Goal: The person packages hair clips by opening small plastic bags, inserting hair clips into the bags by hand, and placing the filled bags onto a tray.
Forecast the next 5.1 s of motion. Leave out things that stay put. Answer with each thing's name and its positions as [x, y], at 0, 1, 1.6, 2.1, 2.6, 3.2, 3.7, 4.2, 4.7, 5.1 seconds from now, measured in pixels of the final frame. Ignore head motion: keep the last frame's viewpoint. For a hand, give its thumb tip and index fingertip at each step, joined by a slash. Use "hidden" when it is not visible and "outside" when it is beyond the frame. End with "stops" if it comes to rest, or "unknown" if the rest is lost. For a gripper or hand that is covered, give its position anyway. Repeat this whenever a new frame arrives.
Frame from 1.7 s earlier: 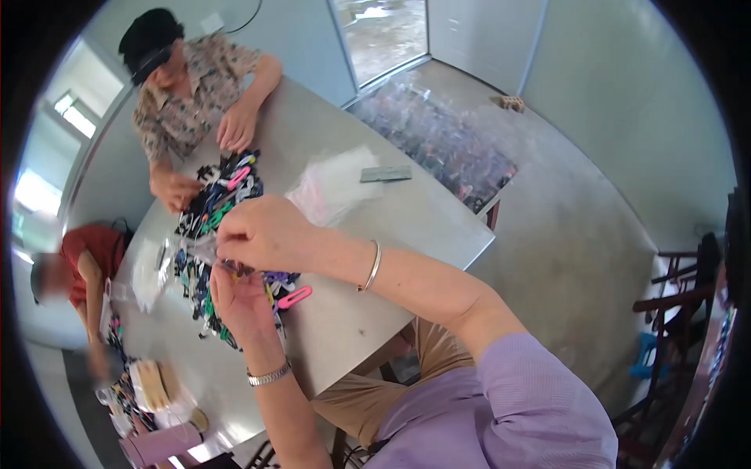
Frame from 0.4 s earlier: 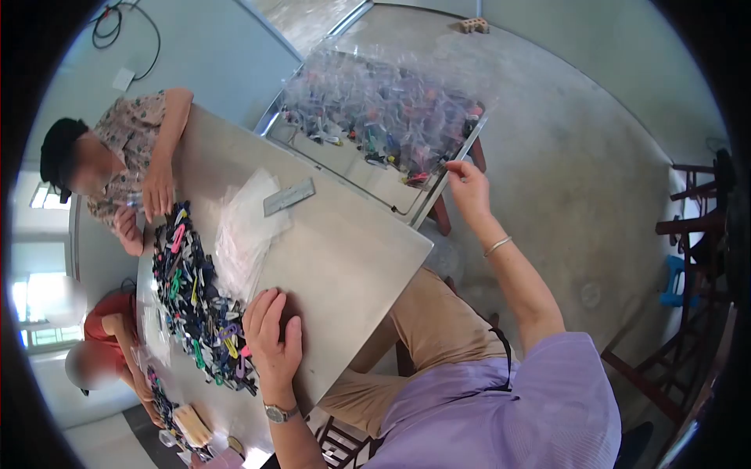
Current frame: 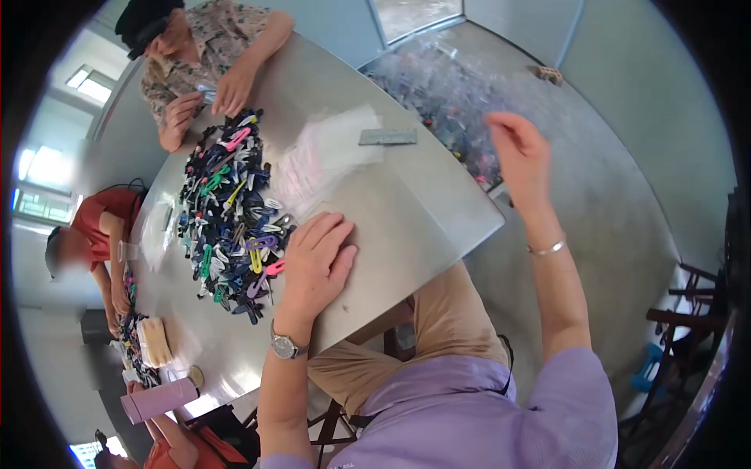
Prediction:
small clear plastic bag: hidden hidden hidden [322, 158] [272, 179] [241, 223] [244, 229] [234, 266] [225, 266] [223, 266]
left hand: [349, 250]/[348, 225] [349, 239]/[351, 217] [343, 248]/[342, 230] [335, 258]/[335, 242] [245, 244]/[242, 229] [232, 237]/[229, 219] [240, 234]/[242, 220] [207, 240]/[219, 221] [202, 245]/[208, 229] [191, 254]/[203, 233]
right hand: [494, 128]/[489, 118] [442, 203]/[438, 202] [335, 125]/[328, 108] [315, 140]/[319, 125] [276, 168]/[275, 162] [250, 222]/[246, 216] [243, 224]/[237, 221] [248, 255]/[230, 262] [237, 268]/[214, 263] [241, 257]/[219, 250]

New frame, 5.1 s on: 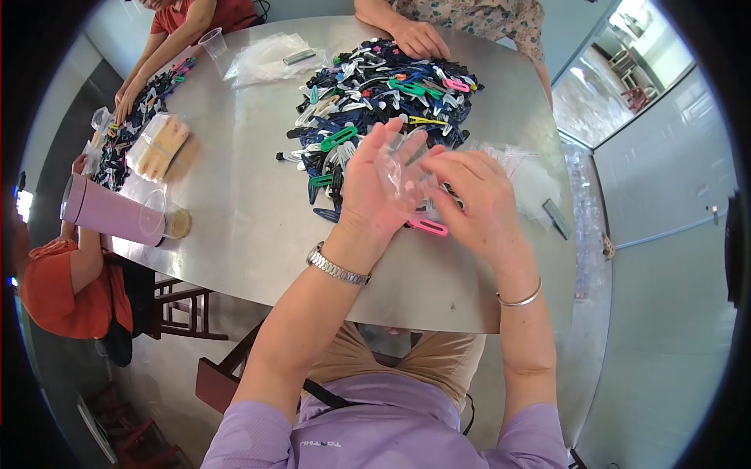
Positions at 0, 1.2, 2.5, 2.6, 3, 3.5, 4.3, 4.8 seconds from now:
small clear plastic bag: [406, 176] [415, 175] [421, 184] [421, 188] [417, 183] [423, 186] [427, 181] [418, 176]
left hand: [381, 126]/[404, 124] [390, 127]/[405, 117] [417, 148]/[425, 138] [414, 150]/[423, 143] [402, 138]/[415, 132] [403, 142]/[408, 144] [405, 136]/[419, 136] [388, 129]/[403, 129]
right hand: [441, 192]/[437, 166] [446, 178]/[446, 166] [437, 184]/[433, 175] [440, 182]/[436, 174] [441, 179]/[437, 171] [441, 178]/[439, 165] [448, 173]/[445, 152] [451, 175]/[450, 138]

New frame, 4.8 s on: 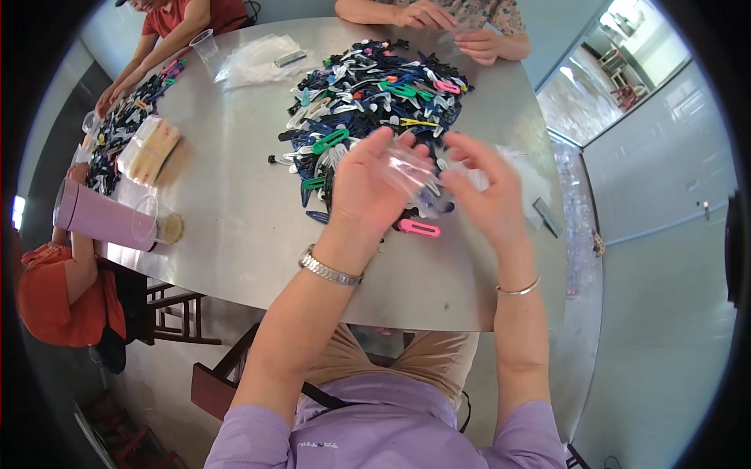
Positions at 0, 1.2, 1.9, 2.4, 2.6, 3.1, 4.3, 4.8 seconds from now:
small clear plastic bag: [411, 178] [379, 156] [367, 138] [323, 127] [324, 128] [315, 127] [325, 130] [332, 131]
dark blue hair clip: hidden [440, 157] [352, 136] [310, 135] [311, 138] [305, 138] [317, 138] [321, 140]
left hand: [380, 132]/[396, 132] [340, 121]/[353, 117] [325, 127]/[341, 121] [286, 126]/[297, 110] [289, 127]/[300, 112] [283, 128]/[292, 114] [289, 125]/[300, 113] [294, 124]/[306, 114]
right hand: [444, 177]/[443, 141] [450, 176]/[445, 157] [496, 144]/[495, 133] [441, 131]/[436, 119] [402, 142]/[396, 130] [405, 129]/[399, 120] [404, 138]/[401, 127] [402, 125]/[401, 116]

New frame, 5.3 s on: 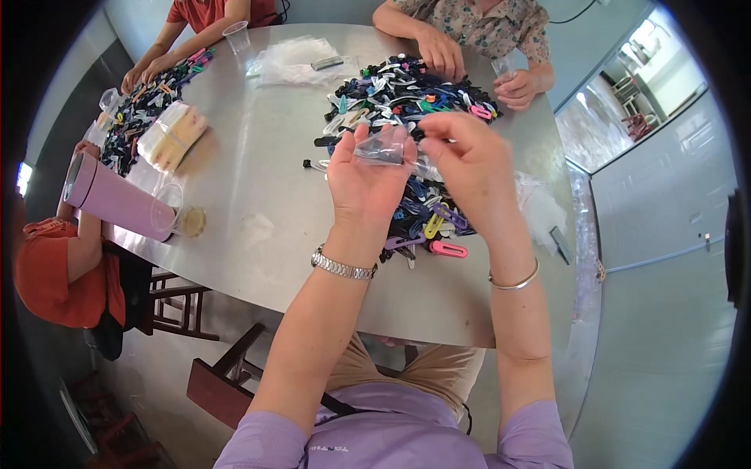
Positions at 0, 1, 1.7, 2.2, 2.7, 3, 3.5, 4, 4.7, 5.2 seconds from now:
small clear plastic bag: [388, 150] [374, 143] [382, 147] [384, 149] [392, 153] [386, 147] [369, 140] [387, 148] [458, 161] [505, 114]
black hair clip: hidden hidden hidden [435, 142] [411, 160] [391, 155] hidden hidden hidden hidden
left hand: [348, 135]/[364, 127] [337, 133]/[351, 122] [343, 134]/[358, 124] [344, 132]/[358, 124] [353, 136]/[373, 129] [341, 136]/[366, 128] [331, 135]/[351, 126] [346, 136]/[367, 127] [430, 144]/[442, 147] [416, 143]/[421, 134]
right hand: [428, 142]/[427, 127] [441, 178]/[438, 163] [422, 172]/[418, 166] [439, 148]/[439, 139] [430, 159]/[432, 144] [447, 138]/[451, 123] [421, 188]/[418, 179] [426, 148]/[428, 125] [490, 132]/[488, 112] [509, 128]/[501, 125]

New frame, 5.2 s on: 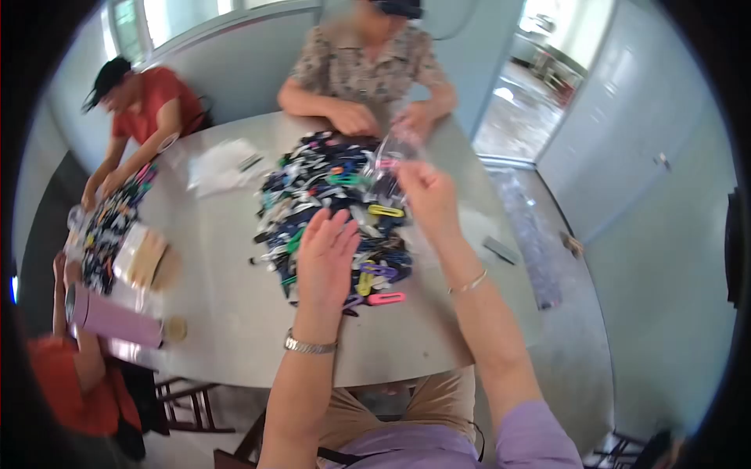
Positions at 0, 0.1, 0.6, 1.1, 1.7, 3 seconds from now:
small clear plastic bag: [391, 164] [465, 146] [547, 281] [507, 291] hidden hidden
left hand: [322, 222]/[328, 210] [334, 224]/[340, 211] [428, 295]/[440, 279] [450, 307]/[461, 295] [451, 310]/[462, 298] [200, 349]/[209, 251]
right hand: [397, 175]/[392, 174] [477, 148]/[474, 146] [557, 282]/[553, 278] [512, 292]/[510, 289] [562, 280]/[562, 272] [470, 252]/[464, 248]

